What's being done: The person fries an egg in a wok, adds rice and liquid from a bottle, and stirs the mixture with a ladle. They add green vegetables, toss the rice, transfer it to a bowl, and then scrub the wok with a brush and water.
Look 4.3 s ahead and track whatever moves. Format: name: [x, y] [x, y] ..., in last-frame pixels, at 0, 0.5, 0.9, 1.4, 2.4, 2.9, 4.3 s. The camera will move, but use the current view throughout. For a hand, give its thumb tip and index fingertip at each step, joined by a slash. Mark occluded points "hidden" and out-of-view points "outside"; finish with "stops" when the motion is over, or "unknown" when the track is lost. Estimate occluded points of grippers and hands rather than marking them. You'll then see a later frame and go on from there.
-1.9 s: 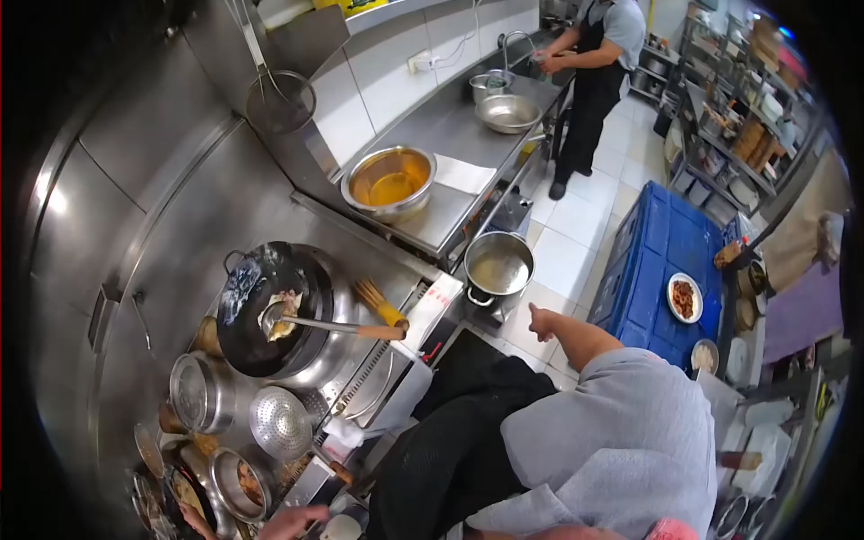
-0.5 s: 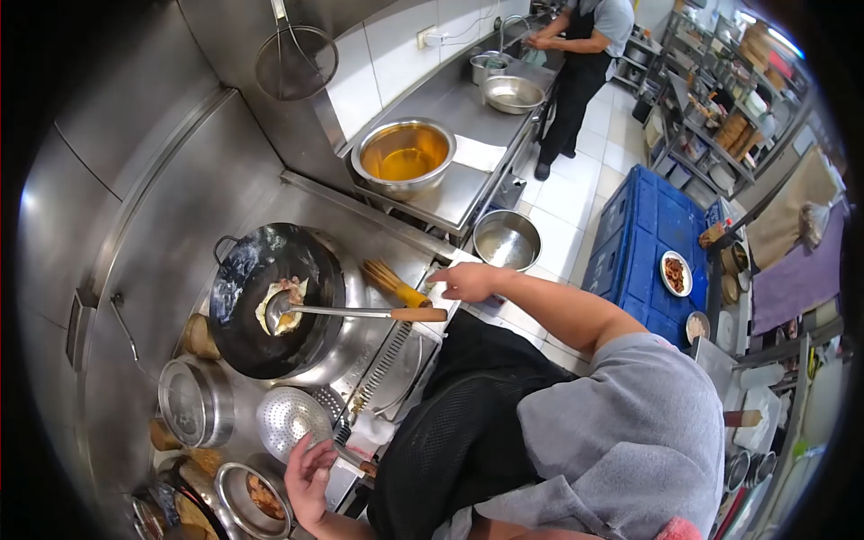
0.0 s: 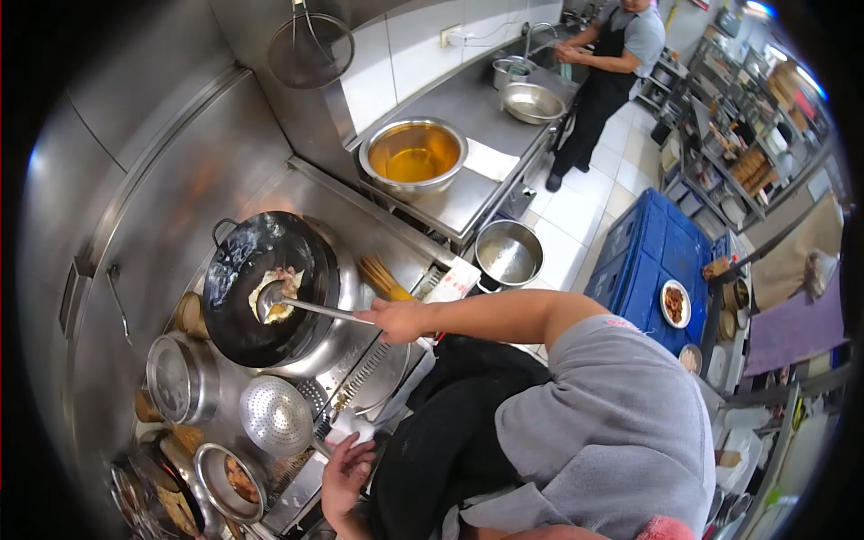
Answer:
black wok: [271, 289] [271, 289] [271, 289] [271, 289] [271, 289] [271, 289] [299, 337]
steel ladle with wooden handle: [331, 312] [345, 277] [302, 268] [313, 263] [304, 283] [311, 288] [388, 265]
left hand: [370, 464]/[354, 435] [401, 435]/[385, 427] [540, 442]/[539, 447] [533, 443]/[529, 446] [334, 407]/[328, 395] [341, 357]/[308, 333] [344, 369]/[334, 380]
right hand: [386, 342]/[358, 314] [357, 298]/[341, 277] [333, 304]/[319, 294] [346, 303]/[328, 291] [309, 332]/[301, 304] [312, 340]/[306, 309] [460, 323]/[430, 299]

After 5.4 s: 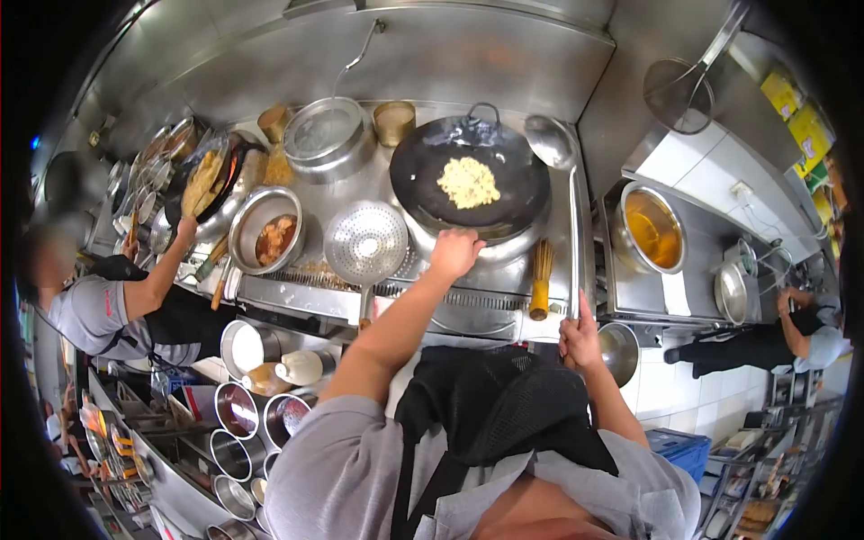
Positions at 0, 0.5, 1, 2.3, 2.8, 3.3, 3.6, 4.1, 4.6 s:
steel ladle with wooden handle: [574, 236] [576, 304] [577, 290] hidden [564, 303] [573, 294] [608, 256] [522, 189] [522, 225]
small steel rice bowl: outside outside outside outside [357, 476] [471, 144] [472, 132] [367, 175] [319, 458]
left hand: [485, 246]/[473, 246] [469, 254]/[469, 239] [428, 502]/[420, 499] outside [353, 507]/[347, 500] [453, 167]/[455, 161] [456, 150]/[458, 145] [339, 211]/[332, 220] [309, 490]/[306, 485]
right hand: [563, 326]/[578, 292] [567, 360]/[584, 331] [514, 391]/[498, 386] [525, 364]/[523, 362] [559, 357]/[565, 352] [573, 364]/[578, 362] [608, 349]/[611, 341] [548, 244]/[540, 221] [533, 247]/[520, 226]

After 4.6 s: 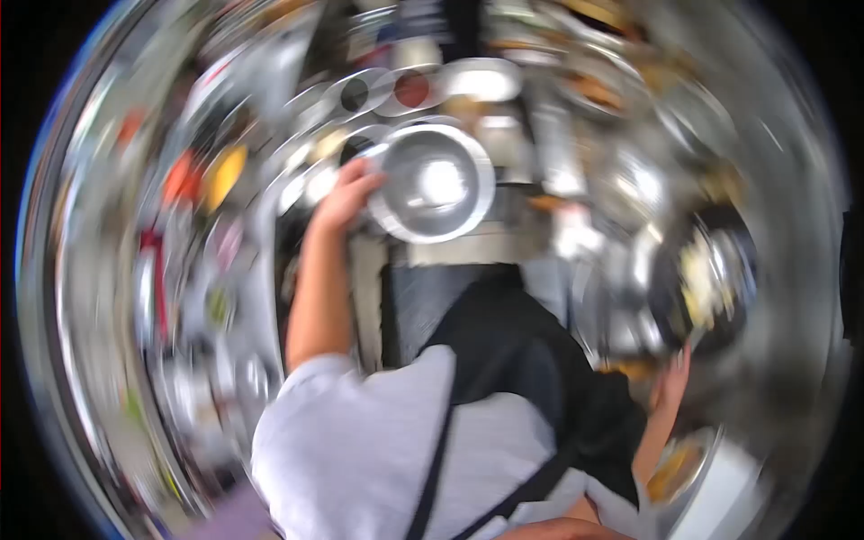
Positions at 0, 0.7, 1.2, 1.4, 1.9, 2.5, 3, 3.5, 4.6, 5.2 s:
black wok: [705, 281] [705, 281] [705, 281] [705, 281] [705, 281] [705, 281] [705, 281] [705, 281] [685, 274] [701, 275]
steel ladle with wooden handle: [691, 337] [693, 325] [695, 318] [697, 323] [698, 344] [733, 337] [786, 308] [772, 295] [777, 305] [765, 290]
small steel rice bowl: [431, 182] [243, 343] [243, 343] hidden hidden hidden hidden hidden hidden hidden
plastic bottle of pale liquid: [506, 144] [506, 144] [494, 144] [501, 134] [692, 207] [623, 134] [492, 149] stops
left hand: [380, 179]/[384, 175] [268, 337]/[276, 333] [512, 167]/[477, 140] [520, 151]/[490, 127] [681, 211]/[697, 191] [618, 166]/[621, 120] [496, 174]/[473, 145] [640, 235]/[650, 231] [671, 312]/[661, 298] [676, 300]/[667, 289]
right hand: [675, 354]/[688, 336] [659, 370]/[673, 346] [657, 366]/[672, 346] [655, 366]/[674, 350] [647, 385]/[675, 378] [705, 362]/[706, 352] [812, 297]/[806, 303] [801, 293]/[798, 301] [831, 302]/[823, 313] [808, 283]/[803, 293]

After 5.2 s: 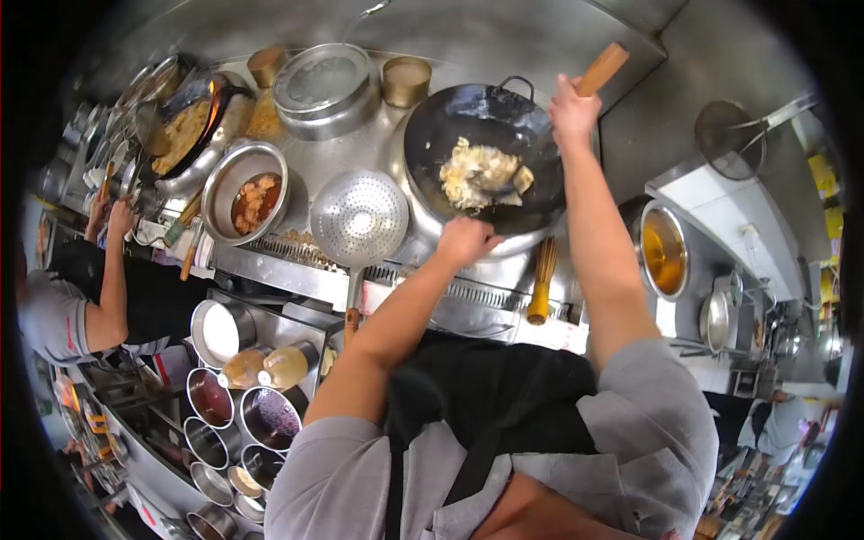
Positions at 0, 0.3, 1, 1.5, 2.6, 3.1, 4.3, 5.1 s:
black wok: [486, 159] [485, 155] [491, 154] [486, 153] [481, 192] [487, 167] [503, 155] [503, 155]
steel ladle with wooden handle: [547, 132] [541, 119] [563, 129] [551, 109] [590, 142] [591, 111] [562, 158] [572, 150]
left hand: [501, 241]/[485, 244] [502, 238]/[486, 239] [502, 240]/[492, 238] [500, 239]/[487, 240] [495, 285]/[477, 287] [495, 246]/[480, 248] outside [495, 240]/[493, 233]
right hand: [572, 63]/[579, 77] [542, 70]/[551, 88] [581, 80]/[583, 94] [559, 55]/[565, 72] [625, 61]/[630, 76] [612, 25]/[613, 42] [588, 96]/[591, 111] [606, 103]/[606, 113]

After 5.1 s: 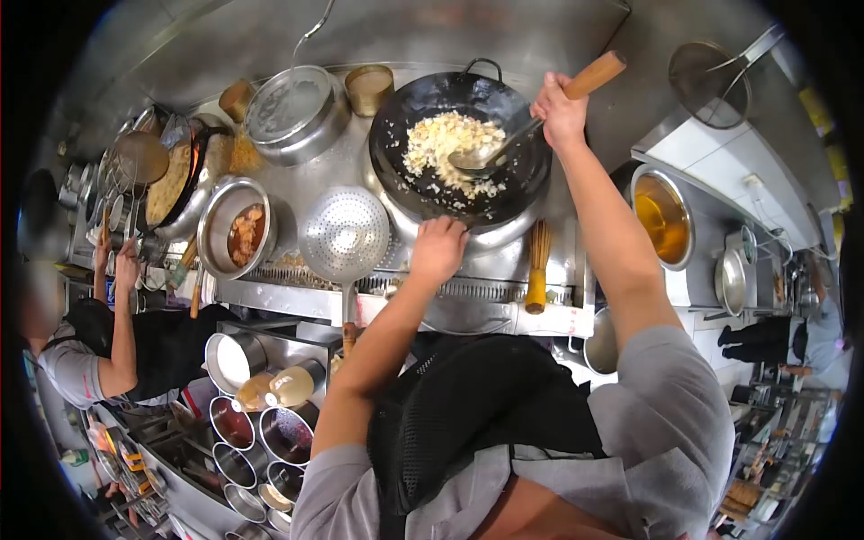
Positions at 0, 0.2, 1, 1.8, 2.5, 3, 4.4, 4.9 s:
black wok: [460, 148] [460, 147] [459, 148] [455, 147] [457, 152] [450, 179] [447, 158] [463, 148]
steel ladle with wooden handle: [527, 130] [558, 110] [465, 118] [511, 99] [463, 152] [515, 143] [528, 99] [487, 116]
left hand: [465, 238]/[463, 232] [467, 235]/[459, 234] [466, 236]/[455, 237] [464, 235]/[455, 237] [464, 236]/[456, 239] [484, 260]/[466, 260] [471, 235]/[458, 239] [474, 235]/[461, 238]
right hand: [552, 71]/[556, 83] [583, 56]/[582, 70] [447, 93]/[464, 107] [516, 46]/[526, 61] [461, 110]/[477, 123] [545, 52]/[555, 67] [524, 16]/[535, 31] [463, 86]/[478, 102]

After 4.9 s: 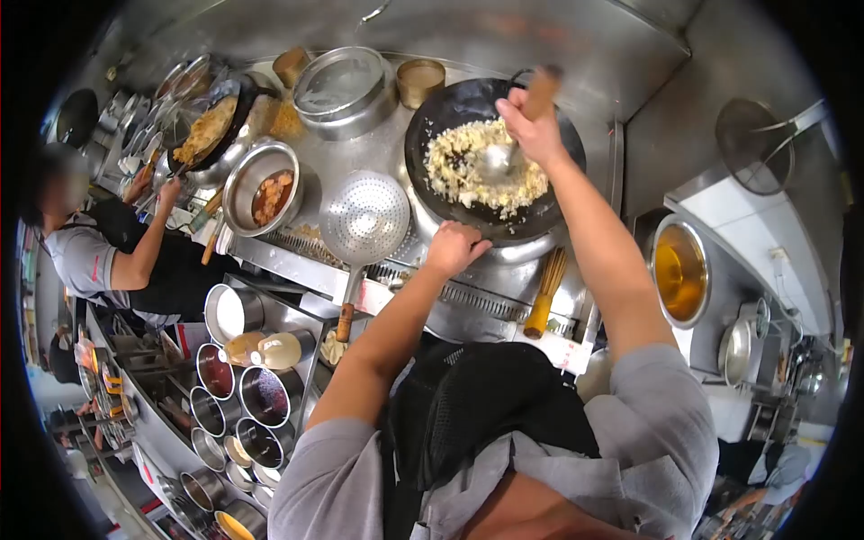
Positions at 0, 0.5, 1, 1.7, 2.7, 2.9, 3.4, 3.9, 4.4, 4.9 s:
black wok: [494, 159] [487, 162] [480, 165] [481, 161] [485, 158] [486, 156] [488, 159] [485, 162] [465, 196] [457, 183]
steel ladle with wooden handle: [520, 132] [509, 144] [512, 149] [525, 178] [500, 146] [553, 107] [505, 128] [495, 155] [557, 167] [516, 163]
left hand: [487, 248]/[474, 247] [485, 245]/[475, 243] [480, 248]/[474, 246] [474, 246]/[473, 244] [473, 247]/[473, 243] [473, 246]/[473, 242] [473, 246]/[473, 243] [476, 250]/[469, 249] [495, 279]/[483, 276] [471, 272]/[457, 269]
right hand: [501, 98]/[513, 117] [499, 115]/[513, 135] [528, 93]/[534, 109] [548, 140]/[553, 154] [506, 106]/[518, 124] [535, 60]/[544, 81] [499, 92]/[508, 106] [519, 120]/[528, 138] [613, 91]/[615, 104] [553, 72]/[560, 94]

